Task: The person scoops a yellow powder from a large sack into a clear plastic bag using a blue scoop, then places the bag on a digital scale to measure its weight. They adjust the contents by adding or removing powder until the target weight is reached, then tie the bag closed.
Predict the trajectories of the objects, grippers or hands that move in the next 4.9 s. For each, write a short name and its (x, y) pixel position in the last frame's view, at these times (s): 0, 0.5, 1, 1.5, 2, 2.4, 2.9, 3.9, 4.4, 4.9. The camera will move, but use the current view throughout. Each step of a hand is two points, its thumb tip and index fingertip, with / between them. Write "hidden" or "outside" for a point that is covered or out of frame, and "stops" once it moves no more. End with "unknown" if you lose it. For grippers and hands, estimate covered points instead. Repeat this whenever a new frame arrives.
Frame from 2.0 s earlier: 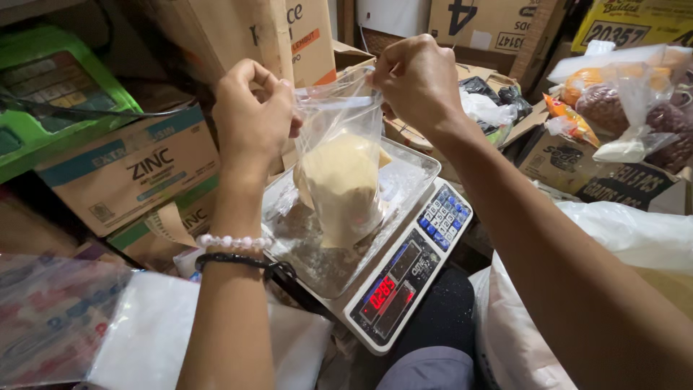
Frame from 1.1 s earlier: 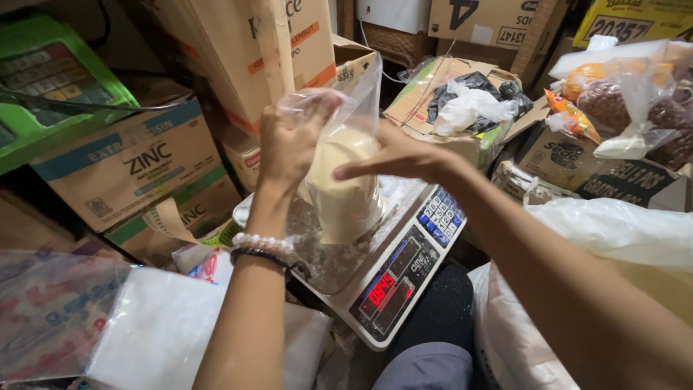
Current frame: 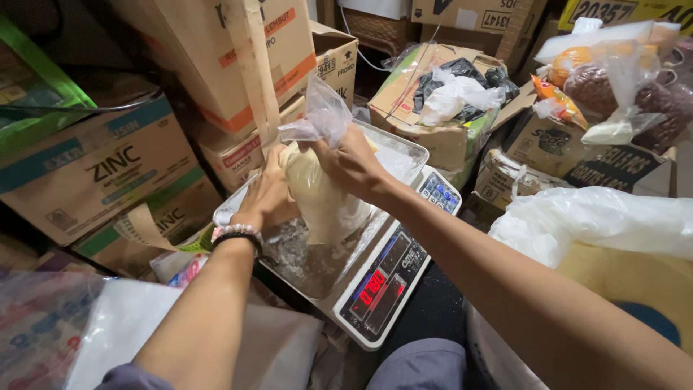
clear plastic bag of yellow powder: (324, 190) (324, 192) (325, 186) (339, 196) (336, 195) (343, 197) (340, 205) (343, 197) (345, 191) (343, 199)
left hand: (308, 194)/(290, 146) (303, 181)/(294, 144) (288, 172)/(285, 138) (343, 142)/(319, 130) (326, 142)/(317, 143) (325, 143)/(320, 142) (320, 120)/(320, 143) (316, 124)/(317, 138) (320, 109)/(323, 123) (321, 104)/(325, 137)
right hand: (306, 131)/(305, 139) (306, 131)/(308, 141) (299, 117)/(296, 132) (273, 109)/(302, 109) (279, 91)/(301, 77) (318, 129)/(347, 144) (325, 137)/(351, 182) (339, 147)/(371, 160) (291, 130)/(335, 129) (317, 128)/(336, 158)

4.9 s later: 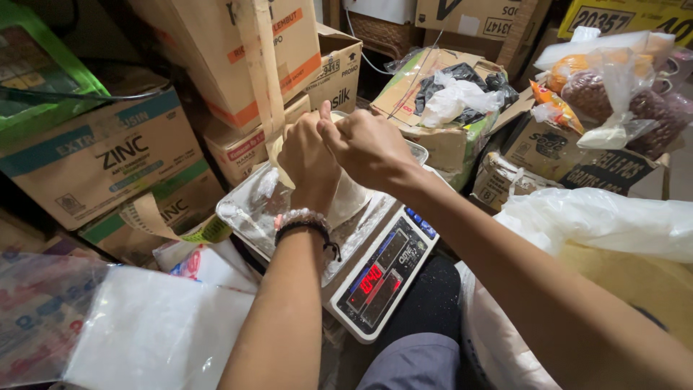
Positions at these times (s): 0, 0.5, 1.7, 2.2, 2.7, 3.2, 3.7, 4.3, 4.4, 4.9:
clear plastic bag of yellow powder: (344, 195) (345, 196) (347, 195) (344, 196) (343, 202) (343, 194) (336, 180) stops
left hand: (327, 102)/(329, 135) (322, 103)/(330, 140) (329, 105)/(328, 127) (327, 106)/(330, 135) (341, 124)/(330, 128) (336, 119)/(337, 119) (345, 139)/(338, 138) (322, 122)/(330, 137) (297, 124)/(308, 110) (327, 117)/(341, 121)
right hand: (323, 125)/(339, 155) (332, 135)/(354, 177) (322, 146)/(356, 169) (340, 151)/(364, 186) (337, 159)/(291, 118) (341, 142)/(365, 152) (349, 116)/(359, 125) (333, 99)/(341, 105) (331, 97)/(335, 102) (337, 106)/(332, 106)

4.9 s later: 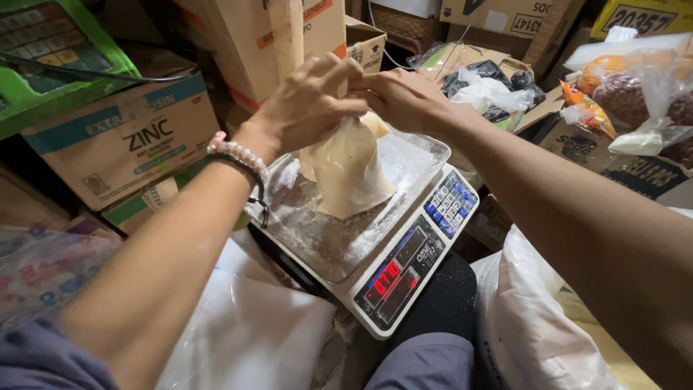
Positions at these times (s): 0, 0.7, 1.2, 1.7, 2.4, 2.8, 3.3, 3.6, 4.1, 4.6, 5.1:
clear plastic bag of yellow powder: (351, 168) (346, 169) (347, 171) (347, 178) (347, 190) (345, 191) (349, 180) stops
left hand: (348, 106)/(363, 110) (333, 119)/(326, 118) (345, 113)/(330, 125) (339, 114)/(336, 116) (347, 118)/(343, 127) (360, 107)/(349, 119) (330, 102)/(335, 107) (330, 129)/(328, 125) (330, 132)/(332, 126) (328, 127)/(333, 125) (328, 123)/(329, 120)
right hand: (359, 94)/(353, 95) (349, 108)/(342, 108) (356, 117)/(341, 117) (351, 118)/(353, 139) (345, 129)/(325, 139) (339, 123)/(319, 132) (346, 118)/(339, 123) (346, 125)/(343, 88) (337, 134)/(351, 93) (334, 129)/(346, 90) (337, 124)/(334, 103)

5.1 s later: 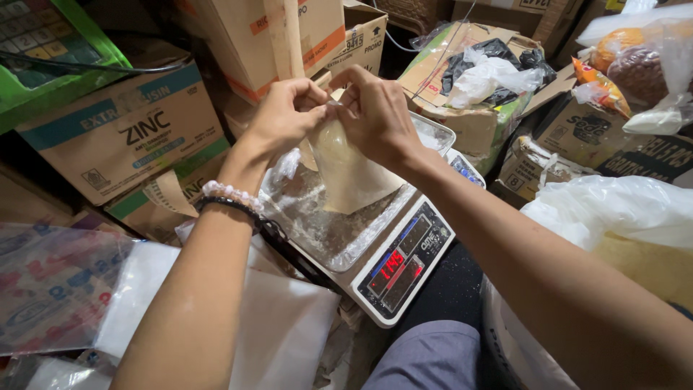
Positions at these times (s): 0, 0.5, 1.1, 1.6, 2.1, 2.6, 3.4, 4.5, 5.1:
clear plastic bag of yellow powder: (351, 168) (349, 168) (350, 170) (351, 165) (346, 161) (355, 163) (360, 164) (363, 162) (364, 158)
left hand: (330, 108)/(331, 105) (329, 108)/(327, 108) (327, 101)/(329, 104) (326, 102)/(330, 95) (329, 84)/(322, 75) (341, 102)/(340, 91) (351, 91)/(345, 104) (352, 92)/(335, 77) (353, 99)/(351, 98)
right hand: (339, 109)/(336, 86) (338, 100)/(343, 102) (334, 97)/(345, 99) (337, 103)/(336, 99) (336, 110)/(346, 105) (350, 100)/(349, 92) (352, 87)/(356, 83) (338, 75)/(349, 76) (344, 64)/(355, 65)

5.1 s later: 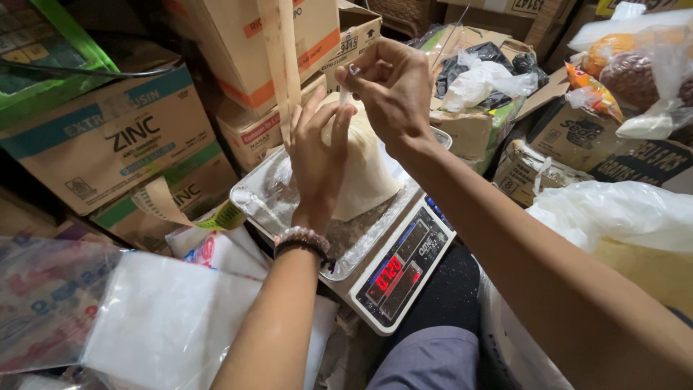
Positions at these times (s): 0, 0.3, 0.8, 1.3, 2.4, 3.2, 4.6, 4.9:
clear plastic bag of yellow powder: (361, 168) (360, 169) (361, 161) (361, 164) (461, 234) (628, 293) outside outside
left hand: (350, 107)/(348, 105) (349, 106)/(349, 110) (344, 103)/(348, 108) (345, 89)/(355, 105) (483, 96)/(487, 111) outside/(625, 195) outside outside
right hand: (341, 71)/(352, 72) (340, 72)/(354, 73) (386, 121)/(366, 155) (393, 121)/(363, 154) (516, 204)/(459, 206) outside/(650, 235) outside outside

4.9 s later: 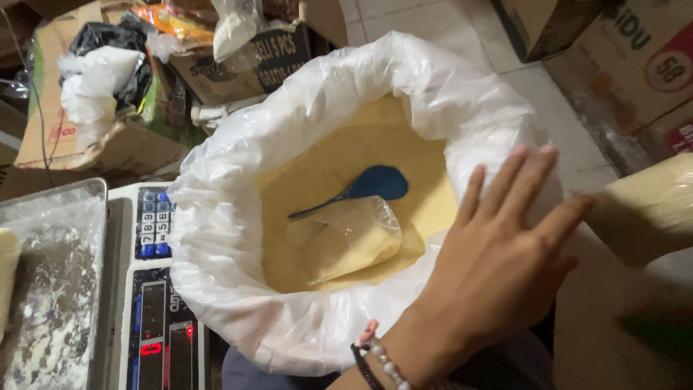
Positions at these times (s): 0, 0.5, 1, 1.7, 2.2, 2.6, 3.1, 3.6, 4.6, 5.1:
clear plastic bag of yellow powder: (644, 206) (563, 182) (559, 152) (569, 190) (590, 269) (590, 269) hidden hidden hidden hidden
left hand: (573, 260)/(584, 193) (593, 220)/(569, 175) (580, 252)/(571, 215) (540, 159)/(547, 138) (450, 183)/(460, 162) (432, 192)/(437, 181) (381, 204)/(382, 186) (334, 225)/(336, 208) (254, 289)/(257, 280) (245, 303)/(252, 293)
right hand: (622, 161)/(622, 161) (594, 165)/(585, 169) (589, 124)/(585, 131) (532, 86)/(509, 82) (439, 155)/(422, 154) (412, 185)/(395, 170) (369, 218)/(351, 176) (330, 241)/(310, 202) (267, 360)/(237, 364) (273, 362)/(249, 361)

